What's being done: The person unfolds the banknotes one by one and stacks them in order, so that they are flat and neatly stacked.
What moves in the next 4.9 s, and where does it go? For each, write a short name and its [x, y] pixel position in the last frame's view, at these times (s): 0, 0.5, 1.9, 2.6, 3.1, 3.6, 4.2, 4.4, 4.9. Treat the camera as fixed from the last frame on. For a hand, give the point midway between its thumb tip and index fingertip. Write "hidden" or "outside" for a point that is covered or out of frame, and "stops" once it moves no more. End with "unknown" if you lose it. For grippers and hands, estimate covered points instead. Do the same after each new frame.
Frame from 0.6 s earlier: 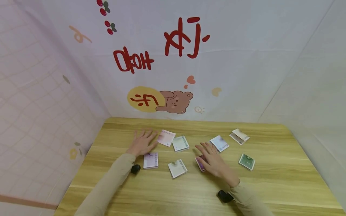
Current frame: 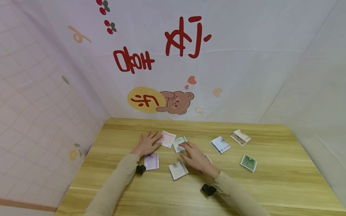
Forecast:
pink 100 yuan banknote: [168, 139] [167, 140] [165, 140] [174, 140] [176, 144] [183, 149] [189, 154] [190, 156] [198, 162]
left hand: [161, 140] [161, 141] [162, 140] [172, 144] [176, 142] [182, 147] [183, 148] [183, 150] [185, 156]
right hand: [179, 150] [176, 139] [171, 137] [175, 137] [177, 141] [183, 146] [195, 150] [199, 153] [210, 158]

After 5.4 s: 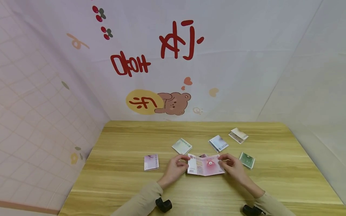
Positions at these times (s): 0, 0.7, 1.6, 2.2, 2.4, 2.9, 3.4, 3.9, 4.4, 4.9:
pink 100 yuan banknote: [205, 166] [219, 175] [228, 179] stops
left hand: [190, 164] [202, 179] [210, 180] [206, 170] [204, 168] [193, 156] [179, 147] [172, 144] [172, 142] [175, 144]
right hand: [220, 162] [234, 170] [241, 176] [237, 172] [231, 170] [215, 164] [201, 158] [191, 152] [187, 149] [187, 149]

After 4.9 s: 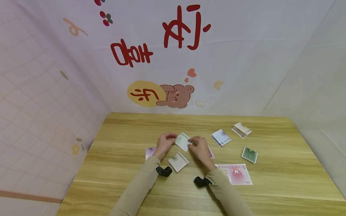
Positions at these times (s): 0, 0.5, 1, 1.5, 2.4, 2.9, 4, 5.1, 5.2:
green 50 yuan banknote: [183, 142] [184, 142] [185, 142] [188, 142] [199, 146] [199, 147] [203, 149] [215, 155] [217, 156]
left hand: [176, 138] [180, 140] [179, 140] [183, 142] [198, 147] [200, 147] [194, 146] [202, 151] [204, 153]
right hand: [189, 144] [190, 144] [193, 143] [198, 144] [202, 146] [203, 147] [214, 148] [230, 154] [232, 155]

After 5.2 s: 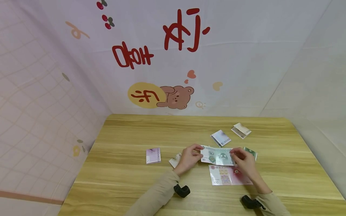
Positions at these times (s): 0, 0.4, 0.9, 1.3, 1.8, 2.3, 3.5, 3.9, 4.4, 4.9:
green 50 yuan banknote: [217, 156] [223, 162] [228, 168] [231, 173] [233, 176] [235, 178] stops
left hand: [204, 154] [209, 161] [214, 167] [216, 173] [217, 177] [219, 179] [216, 173] [215, 168] [218, 161] [221, 154]
right hand: [232, 155] [237, 159] [242, 164] [244, 169] [245, 171] [248, 174] [248, 166] [249, 150] [249, 133] [247, 130]

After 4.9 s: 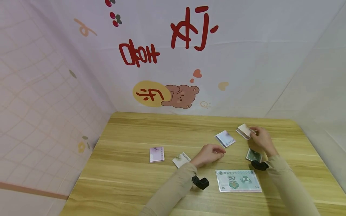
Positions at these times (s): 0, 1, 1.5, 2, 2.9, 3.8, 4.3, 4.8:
brown 20 yuan banknote: [245, 131] [240, 134] [239, 136] [239, 138] [236, 139] [234, 143] [229, 150] [224, 149]
folded blue banknote: [225, 139] [225, 139] [223, 137] stops
left hand: [226, 155] [245, 146] [247, 141] [239, 139] [237, 138] [231, 141] [227, 147] [224, 149]
right hand: [252, 131] [247, 137] [247, 140] [246, 142] [239, 144] [241, 140] [233, 140] [227, 148]

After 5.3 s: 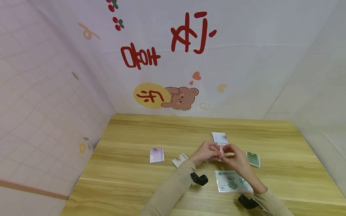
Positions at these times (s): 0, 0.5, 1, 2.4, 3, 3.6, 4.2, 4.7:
brown 20 yuan banknote: [221, 152] [223, 152] [227, 153] [233, 167] [237, 178] stops
left hand: [222, 154] [220, 152] [215, 148] [218, 166] [222, 178] stops
right hand: [223, 154] [230, 152] [243, 150] [250, 168] [252, 176] stops

